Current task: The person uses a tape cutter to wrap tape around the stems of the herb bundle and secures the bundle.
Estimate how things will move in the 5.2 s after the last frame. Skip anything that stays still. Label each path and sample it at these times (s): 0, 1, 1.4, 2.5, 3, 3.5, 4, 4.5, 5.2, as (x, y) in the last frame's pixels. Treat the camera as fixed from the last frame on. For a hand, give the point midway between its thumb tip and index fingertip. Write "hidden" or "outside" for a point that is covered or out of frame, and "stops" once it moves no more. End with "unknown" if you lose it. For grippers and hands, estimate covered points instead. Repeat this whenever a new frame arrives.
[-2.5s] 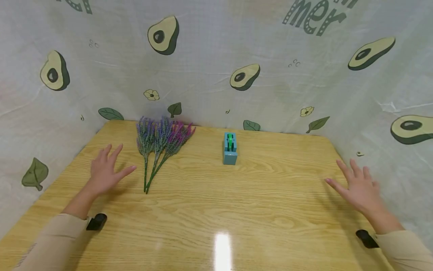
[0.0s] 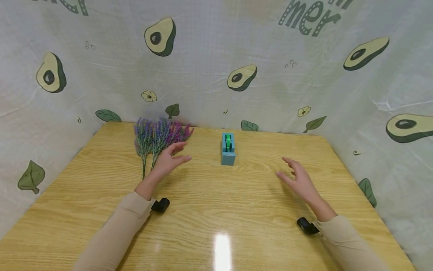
left hand: (188, 150) (211, 149) (216, 151) (226, 151) stops
right hand: (282, 167) (261, 162) (254, 160) (236, 155) (230, 154) (230, 154) (230, 152) (231, 148) (231, 152)

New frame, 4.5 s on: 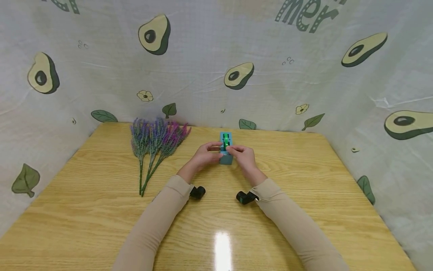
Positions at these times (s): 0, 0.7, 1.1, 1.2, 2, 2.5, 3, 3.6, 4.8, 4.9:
left hand: (224, 150) (224, 150) (224, 150) (224, 150) (224, 150) (224, 149) (224, 150) (215, 150) (157, 155) (151, 155)
right hand: (228, 148) (229, 152) (228, 157) (228, 158) (229, 172) (228, 183) (230, 190) (230, 192) stops

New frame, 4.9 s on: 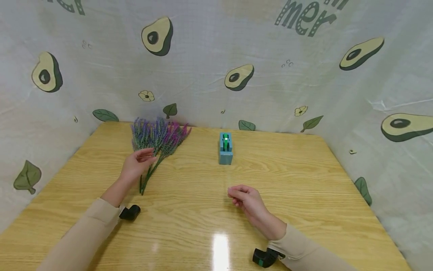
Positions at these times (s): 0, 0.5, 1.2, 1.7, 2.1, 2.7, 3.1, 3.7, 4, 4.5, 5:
bunch of artificial lavender: (157, 142) (157, 142) (160, 145) (162, 144) (163, 141) (172, 139) (176, 150) (186, 172) (193, 184) (205, 193) (223, 204)
left hand: (152, 154) (139, 162) (147, 167) (141, 162) (135, 160) (140, 167) (142, 166) (148, 180) (154, 187) (166, 192) (189, 198)
right hand: (230, 193) (229, 193) (229, 194) (229, 193) (230, 193) (233, 187) (236, 180) (243, 170) (244, 168) stops

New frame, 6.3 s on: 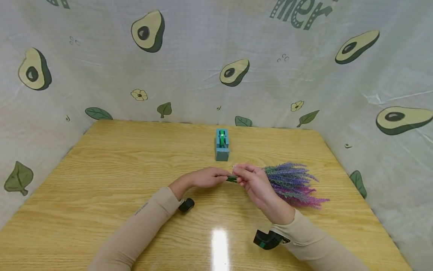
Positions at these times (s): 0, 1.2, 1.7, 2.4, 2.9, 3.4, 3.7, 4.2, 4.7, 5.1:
bunch of artificial lavender: (279, 183) (271, 170) (276, 171) (276, 171) (277, 170) (278, 167) (277, 172) stops
left hand: (231, 179) (222, 180) (225, 180) stops
right hand: (236, 169) (230, 176) (229, 180) (226, 186) (226, 185) (221, 196) (224, 190) (227, 173) stops

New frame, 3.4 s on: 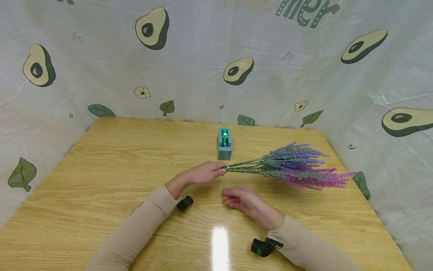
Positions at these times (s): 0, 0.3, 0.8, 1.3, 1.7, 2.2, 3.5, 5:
bunch of artificial lavender: (281, 167) (280, 173) (281, 172) (280, 172) (280, 174) (281, 175) (285, 178) (281, 174)
right hand: (224, 195) (227, 190) (230, 172) (229, 174) (229, 175) (230, 176) (236, 177) (234, 175)

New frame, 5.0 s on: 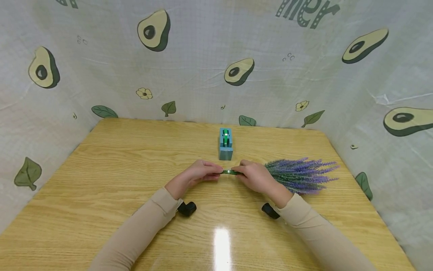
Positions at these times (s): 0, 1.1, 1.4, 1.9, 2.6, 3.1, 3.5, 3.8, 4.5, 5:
bunch of artificial lavender: (281, 175) (280, 172) (279, 171) (279, 170) (278, 166) (278, 165) (278, 166) (277, 165) (275, 162) (275, 162)
left hand: (223, 172) (222, 169) (223, 167) (222, 165) (222, 164) (222, 163) (222, 161) (222, 160) stops
right hand: (235, 175) (234, 172) (234, 171) (234, 170) (237, 168) (236, 167) (236, 165) (237, 163) stops

